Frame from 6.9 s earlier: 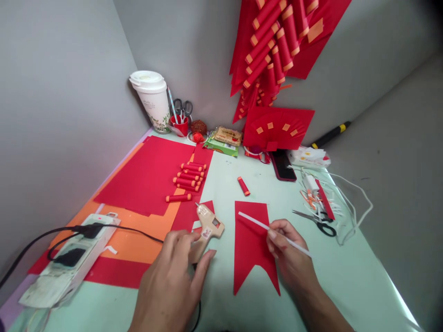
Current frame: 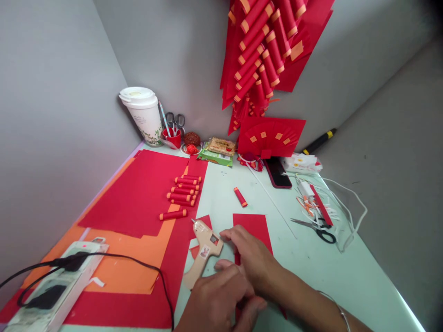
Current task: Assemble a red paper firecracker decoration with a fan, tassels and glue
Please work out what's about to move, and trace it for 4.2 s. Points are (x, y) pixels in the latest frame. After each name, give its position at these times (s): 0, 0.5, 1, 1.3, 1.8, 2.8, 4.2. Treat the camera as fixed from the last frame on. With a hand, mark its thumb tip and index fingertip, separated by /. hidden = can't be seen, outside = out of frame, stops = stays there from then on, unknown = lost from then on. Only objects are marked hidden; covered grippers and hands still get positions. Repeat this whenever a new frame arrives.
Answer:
left hand: (250, 295)/(247, 311) (258, 307)/(255, 320) (234, 272)/(233, 285) (176, 248)/(181, 252) (181, 254)/(191, 256) (183, 254)/(190, 259) (185, 246)/(190, 255)

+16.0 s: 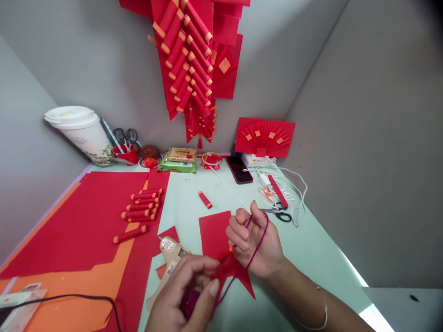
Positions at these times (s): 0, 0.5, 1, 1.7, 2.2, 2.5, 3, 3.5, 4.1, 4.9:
magenta yarn ball with loose strand: (190, 302) (194, 288) (192, 297) (189, 279) (192, 283) (192, 284) (192, 284) (188, 280) (172, 279) (194, 277)
red paper tassel: (225, 265) (216, 294) (214, 293) (212, 287) (215, 288) (215, 288) (216, 303) (212, 299) (191, 262) (206, 248)
right hand: (251, 203)/(243, 222) (241, 219)/(227, 246) (242, 222)/(227, 234) (247, 225)/(233, 231) (254, 246)/(237, 243) (252, 257)/(233, 249) (244, 259)/(227, 249) (232, 260)/(223, 243) outside/(187, 291) (188, 300)/(191, 272)

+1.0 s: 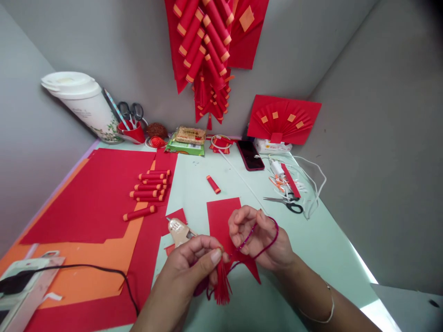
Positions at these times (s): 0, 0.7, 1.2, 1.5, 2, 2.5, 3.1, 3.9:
magenta yarn ball with loose strand: (200, 284) (197, 266) (202, 273) (201, 273) (201, 273) (197, 267) (180, 262) (202, 263)
red paper tassel: (222, 279) (220, 273) (223, 275) (223, 275) (224, 290) (220, 285) (199, 247) (214, 234)
left hand: (223, 248)/(221, 254) (224, 252)/(219, 253) (224, 257)/(226, 259) (228, 257)/(226, 256) (233, 262)/(233, 249) (224, 256)/(224, 253) (180, 229)/(179, 222) (198, 231)/(194, 229)
right hand: (257, 212)/(238, 223) (263, 216)/(246, 221) (274, 241)/(253, 236) (271, 254)/(249, 242) (261, 254)/(240, 241) (245, 252)/(235, 233) (204, 325)/(198, 288) (195, 282)/(198, 257)

